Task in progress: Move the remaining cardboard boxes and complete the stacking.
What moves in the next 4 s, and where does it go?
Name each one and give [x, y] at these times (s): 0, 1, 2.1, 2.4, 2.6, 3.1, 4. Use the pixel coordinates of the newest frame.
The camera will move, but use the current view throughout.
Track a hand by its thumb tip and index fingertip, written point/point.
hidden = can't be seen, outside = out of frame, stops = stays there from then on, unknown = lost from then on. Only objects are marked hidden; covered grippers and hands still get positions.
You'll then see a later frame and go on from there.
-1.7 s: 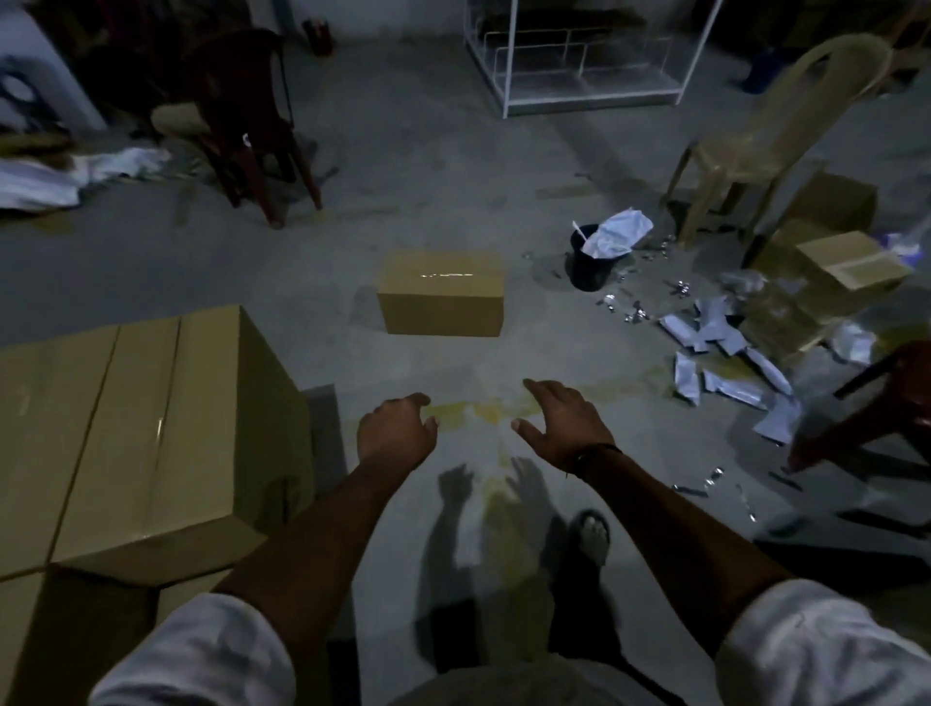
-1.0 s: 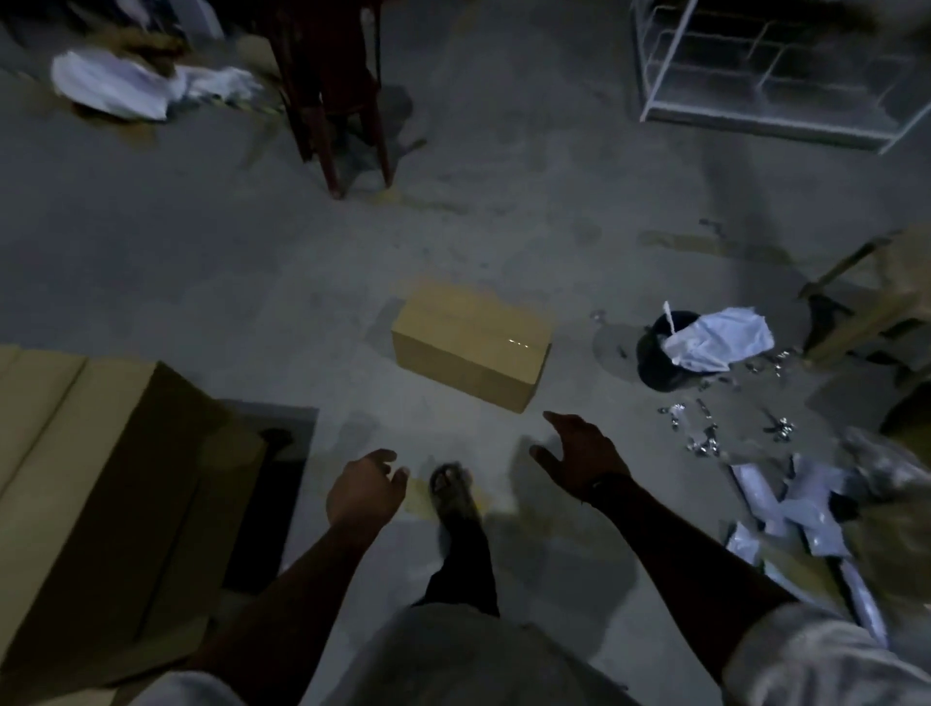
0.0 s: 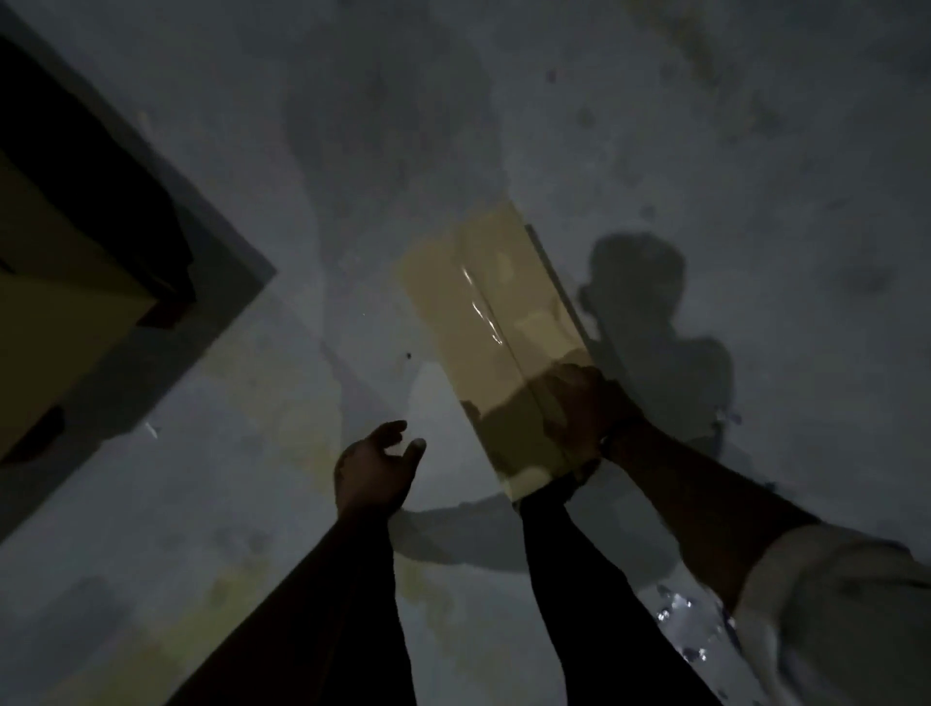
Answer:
taped brown cardboard box: [499, 349] [418, 375] outside outside outside outside outside
left hand: [426, 438]/[408, 423] [379, 430]/[289, 379] unknown
right hand: [539, 423]/[543, 378] [399, 401]/[434, 323] unknown

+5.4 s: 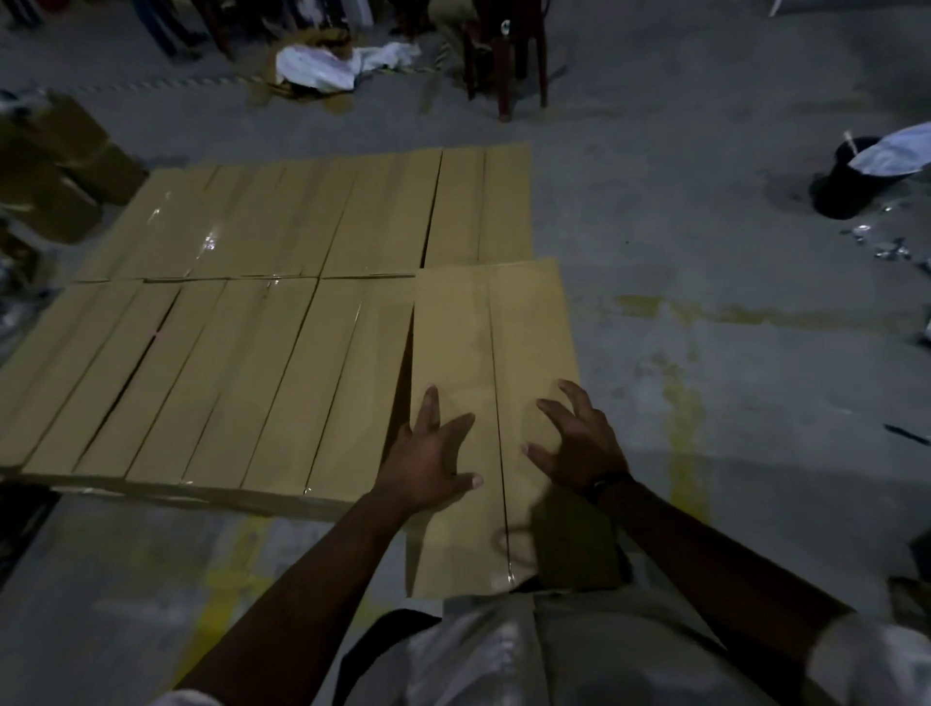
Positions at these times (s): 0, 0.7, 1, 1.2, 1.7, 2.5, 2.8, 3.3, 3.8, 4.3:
taped brown cardboard box: [498, 415] [462, 432] [469, 418] [469, 409] [467, 391] [464, 392] [462, 395] [460, 395] [460, 388] [463, 386]
left hand: [483, 479]/[469, 410] [421, 487]/[423, 418] [429, 477]/[429, 412] [432, 467]/[428, 406] [427, 442]/[427, 386] [411, 494]/[412, 432] [382, 538]/[403, 452] [380, 528]/[398, 453] [373, 511]/[393, 449] [379, 489]/[393, 451]
right hand: [523, 451]/[539, 407] [461, 471]/[497, 435] [475, 461]/[502, 424] [481, 448]/[500, 409] [481, 427]/[496, 391] [479, 457]/[492, 412] [459, 508]/[492, 451] [468, 528]/[483, 465] [468, 515]/[476, 462] [486, 511]/[477, 470]

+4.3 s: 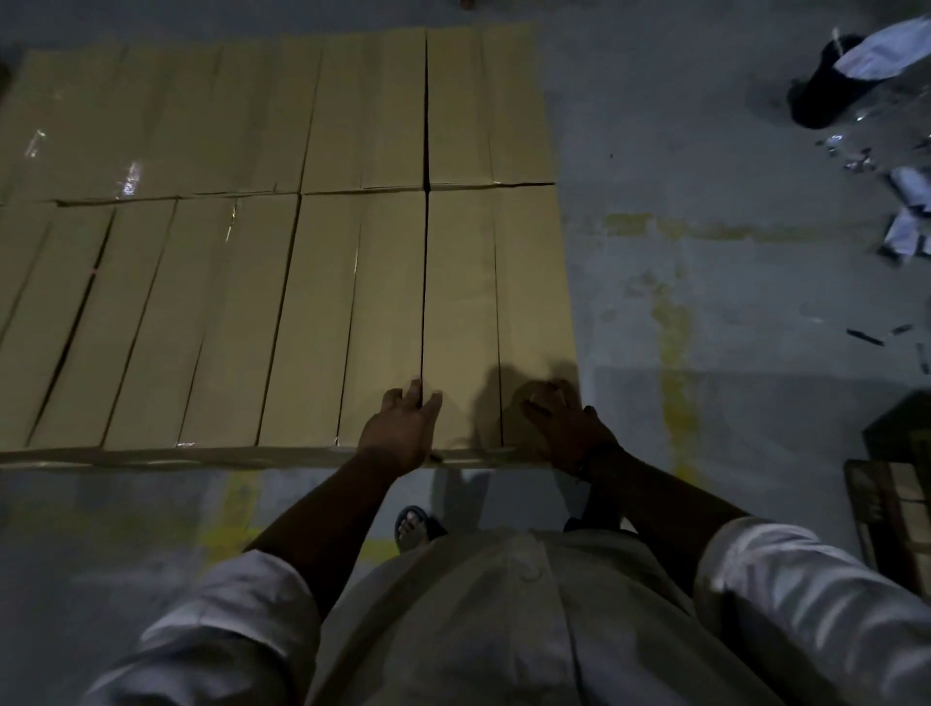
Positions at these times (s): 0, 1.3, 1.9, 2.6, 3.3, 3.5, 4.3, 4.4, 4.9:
left hand: [427, 431]/[435, 389] [428, 435]/[427, 358] [430, 458]/[429, 369] [469, 408]/[444, 359] [583, 258]/[560, 240] [566, 244]/[546, 225] [482, 171]/[458, 165] [476, 168]/[450, 162] [474, 178]/[450, 171]
right hand: [542, 442]/[526, 401] [541, 390]/[559, 343] [511, 461]/[523, 383] [515, 417]/[523, 363] [634, 275]/[644, 246] [613, 236]/[621, 215] [545, 172]/[542, 151] [536, 168]/[531, 155] [548, 193]/[538, 170]

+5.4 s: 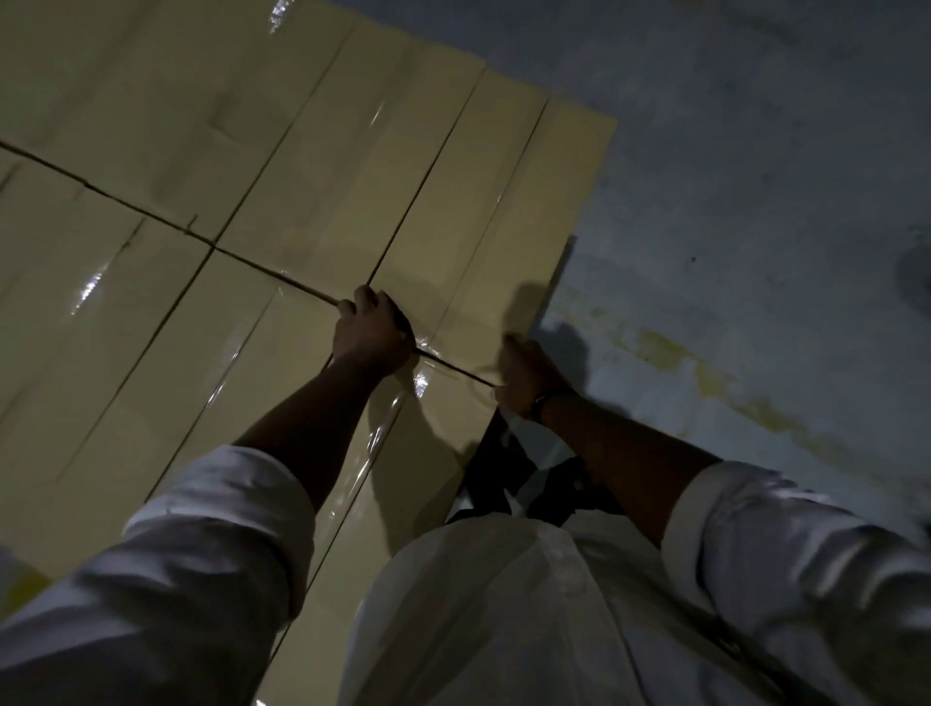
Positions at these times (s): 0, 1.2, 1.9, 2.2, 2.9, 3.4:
left hand: [402, 340]/[381, 310] [519, 145]/[493, 146] [514, 82]/[482, 104] [489, 86]/[457, 86] outside/[371, 9] outside/[299, 9]
right hand: [492, 391]/[513, 336] [596, 131]/[578, 108] [547, 32]/[514, 38] [507, 48]/[481, 61] outside outside

